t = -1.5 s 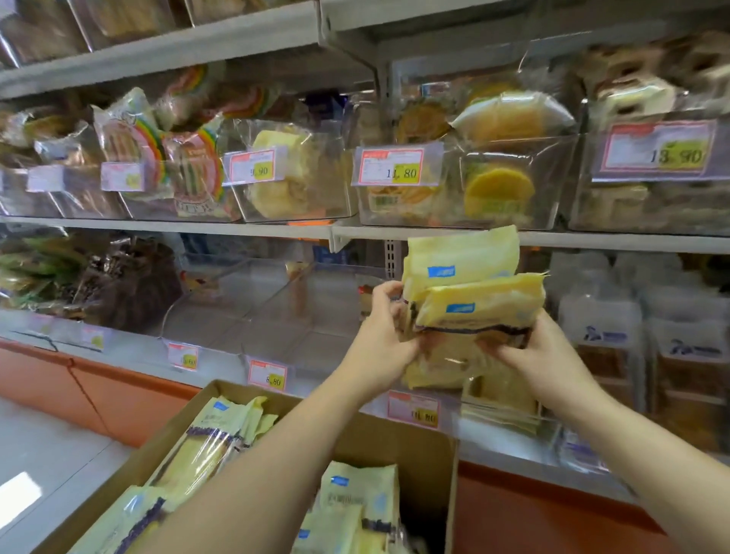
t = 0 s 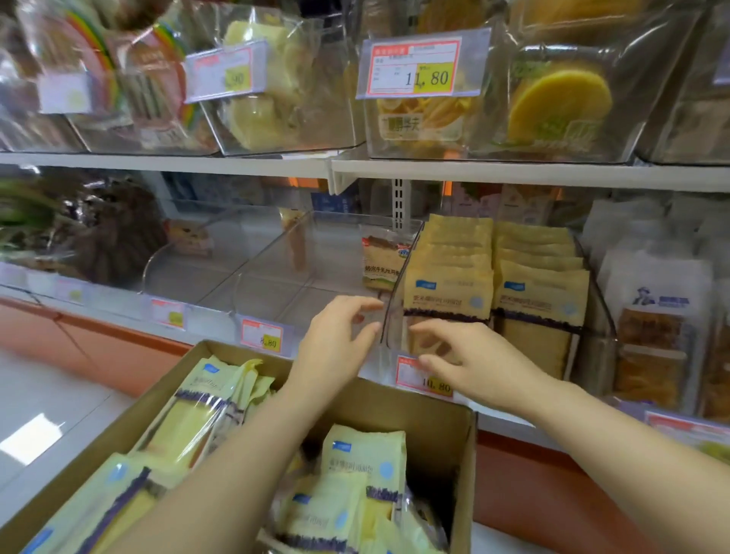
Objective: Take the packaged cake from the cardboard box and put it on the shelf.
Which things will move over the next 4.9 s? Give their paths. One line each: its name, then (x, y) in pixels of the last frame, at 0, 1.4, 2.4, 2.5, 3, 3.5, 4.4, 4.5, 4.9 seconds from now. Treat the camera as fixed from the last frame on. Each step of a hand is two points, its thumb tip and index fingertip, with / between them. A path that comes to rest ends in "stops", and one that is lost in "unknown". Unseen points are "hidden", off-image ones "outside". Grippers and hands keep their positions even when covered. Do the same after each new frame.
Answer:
yellow cake packet: (91, 514) (118, 538) (28, 406) (25, 408) (24, 400) (146, 364) (402, 293) (433, 286) (450, 291)
yellow cake packet: (194, 414) (194, 414) (177, 454) (182, 450) (170, 441) (300, 349) (465, 331) stops
left hand: (376, 321)/(382, 299) (47, 460)/(45, 429) (0, 434)/outside outside outside (125, 395)/(69, 339) (370, 312)/(351, 262) (398, 304)/(380, 253) (417, 298)/(406, 273)
right hand: (415, 353)/(403, 321) (150, 475)/(164, 476) (195, 436)/(227, 370) (201, 434)/(238, 365) (207, 411)/(210, 417) (342, 325)/(346, 330) (475, 291)/(484, 277) (460, 297)/(465, 264) (468, 315)/(484, 270)

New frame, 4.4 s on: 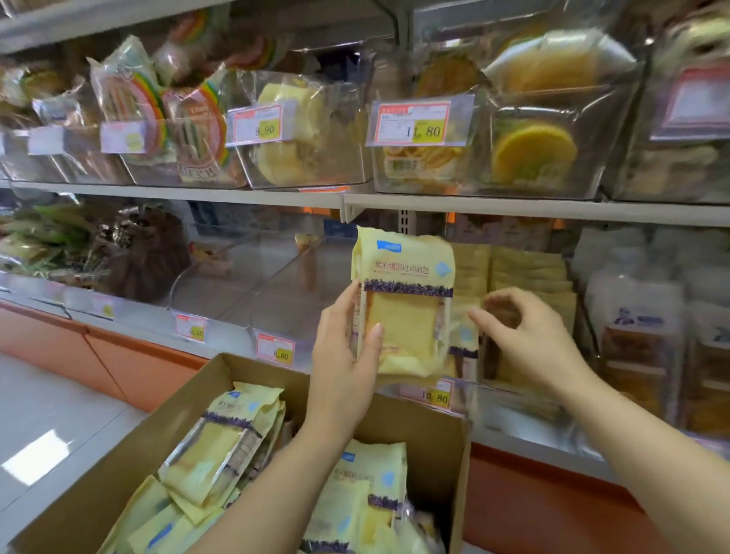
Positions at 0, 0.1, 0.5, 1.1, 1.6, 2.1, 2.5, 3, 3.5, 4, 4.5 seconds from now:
yellow cake packet: (404, 306) (430, 300) (447, 308) (446, 337) (447, 344) (454, 354) (453, 357) (442, 351) (442, 349) (444, 348) (449, 358)
yellow cake packet: (462, 343) (462, 343) (462, 343) (462, 343) (462, 343) (460, 308) (462, 298) (462, 298) (462, 298) (446, 295) (457, 309)
left hand: (377, 323)/(361, 278) (401, 316)/(386, 271) (420, 314)/(410, 291) (432, 325)/(441, 298) (427, 334)/(442, 302) (417, 333)/(440, 322) (438, 349)/(449, 321) (425, 336)/(428, 304) (415, 337)/(414, 302) (413, 337)/(424, 314) (422, 345)/(434, 315)
right hand: (469, 307)/(479, 295) (454, 310)/(460, 283) (465, 329)/(479, 290) (455, 335)/(453, 308) (465, 311)/(476, 297) (480, 317)/(477, 311) (476, 369)/(473, 371) (456, 374)/(455, 374) (476, 307)/(464, 298) (461, 310)/(455, 306) (466, 322)/(467, 311)

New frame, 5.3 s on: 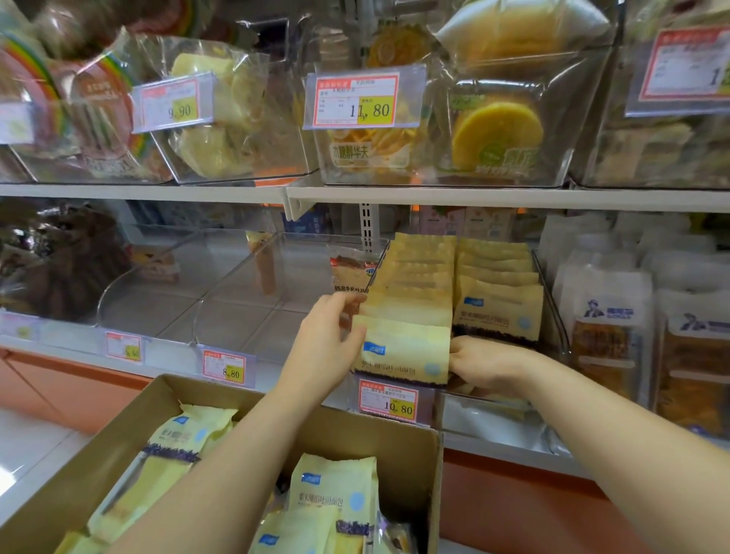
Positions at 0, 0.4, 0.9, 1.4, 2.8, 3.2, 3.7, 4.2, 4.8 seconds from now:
yellow cake packet: (403, 359) (400, 358) (409, 360) (415, 360) (416, 356) (420, 357) (413, 351) (401, 352) (397, 355)
left hand: (363, 318)/(365, 288) (351, 306)/(357, 302) (404, 345)/(378, 275) (397, 376)/(411, 307) (384, 368)/(401, 311) (388, 359)/(402, 303) (401, 339)/(384, 281) (363, 337)/(356, 342) (329, 371)/(330, 350)
right hand: (429, 355)/(422, 363) (423, 369)/(436, 343) (437, 299)/(438, 307) (435, 314)/(428, 313) (492, 362)/(480, 362) (468, 321)/(457, 288) (418, 333)/(424, 281) (423, 368)/(446, 396) (423, 362)/(437, 359)

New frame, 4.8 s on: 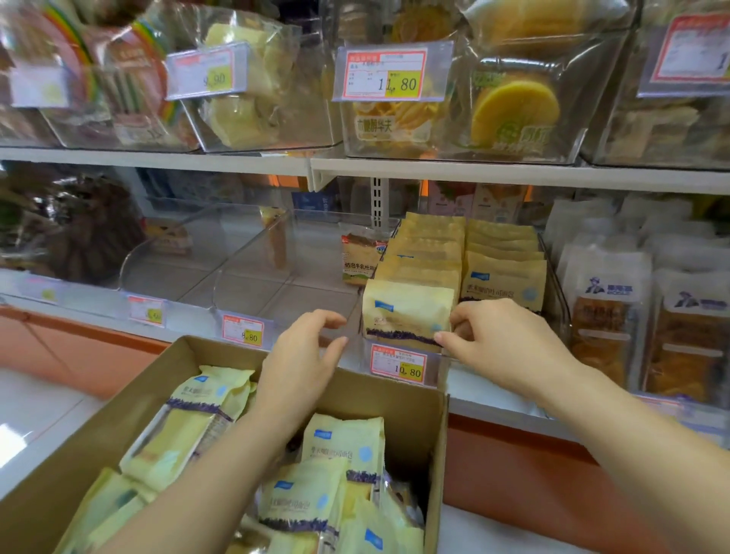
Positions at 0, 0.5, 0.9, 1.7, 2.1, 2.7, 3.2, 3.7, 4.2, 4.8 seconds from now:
yellow cake packet: (188, 425) (188, 425) (179, 432) (180, 385) (185, 386) (188, 387) (183, 386) (179, 385) (185, 349) (492, 280)
yellow cake packet: (347, 451) (347, 451) (347, 451) (347, 451) (335, 447) (291, 450) (306, 448) (287, 450) (294, 432) (571, 341)
left hand: (343, 335)/(344, 316) (123, 433)/(126, 422) (98, 418)/(108, 399) (140, 401)/(134, 364) (151, 393)/(131, 349) (154, 396)/(137, 352) (148, 394)/(131, 350) (143, 394)/(128, 352) (130, 380)/(89, 324) (429, 292)/(423, 219)
right hand: (432, 327)/(445, 326) (242, 443)/(251, 432) (178, 439)/(208, 432) (206, 395)/(217, 395) (328, 472)/(351, 413) (294, 494)/(289, 456) (305, 480)/(304, 451) (292, 458)/(296, 454) (321, 367)/(325, 375) (584, 244)/(579, 245)

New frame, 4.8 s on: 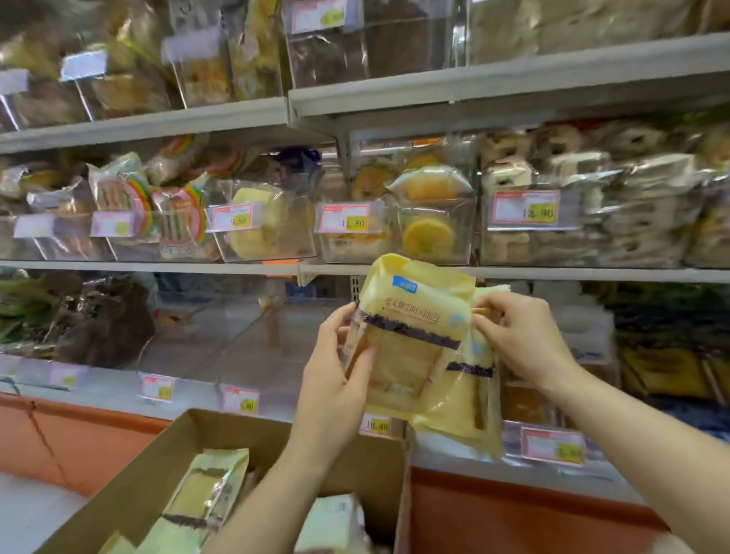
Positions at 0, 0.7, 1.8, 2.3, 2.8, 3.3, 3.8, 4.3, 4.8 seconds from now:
yellow cake packet: (405, 337) (432, 349) (392, 362) (383, 362) (431, 348) (448, 366) (452, 377) stops
yellow cake packet: (468, 377) (476, 340) (457, 360) (452, 379) (453, 346) stops
left hand: (370, 346)/(360, 304) (402, 359)/(391, 320) (366, 373)/(353, 336) (357, 372)/(346, 337) (406, 356)/(397, 325) (427, 393)/(416, 380) (450, 348)/(452, 319) (447, 376)/(455, 349) (445, 375)/(451, 345)
right hand: (471, 314)/(468, 315) (475, 315)/(470, 307) (452, 359)/(458, 345) (466, 346)/(477, 301) (459, 376)/(451, 334) (475, 389)/(480, 371) (467, 354)/(459, 330) (469, 382)/(466, 369) (476, 355)/(467, 355)

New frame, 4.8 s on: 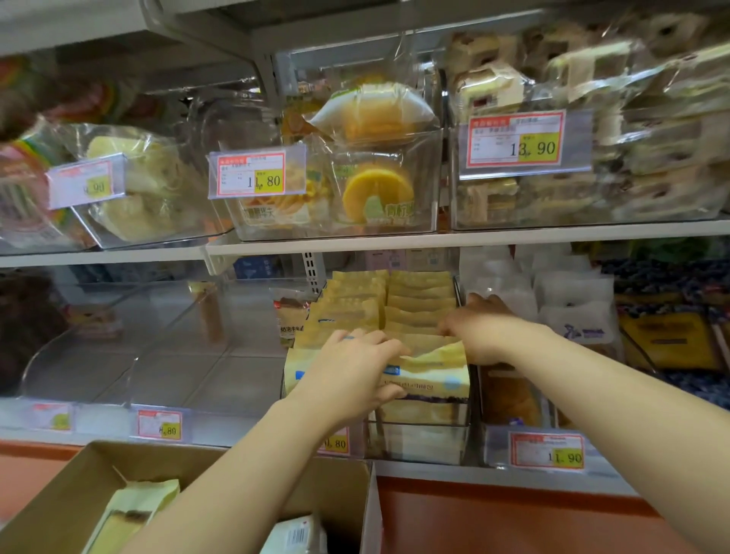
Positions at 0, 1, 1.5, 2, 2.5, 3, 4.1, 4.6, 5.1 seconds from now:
yellow cake packet: (424, 383) (421, 390) (427, 401) (430, 404) (424, 400) (416, 393) (384, 442) hidden hidden
left hand: (411, 379)/(418, 337) (410, 380)/(414, 340) (402, 381)/(419, 354) (396, 392)/(411, 368) (394, 348)/(391, 346) (360, 392)/(349, 340) (53, 549)/(74, 515) outside outside/(16, 514)
right hand: (450, 344)/(440, 343) (422, 386)/(424, 344) (439, 400)/(448, 380) (431, 396)/(439, 379) (440, 352)/(449, 345) (391, 374)/(394, 326) (160, 539)/(175, 524) outside outside

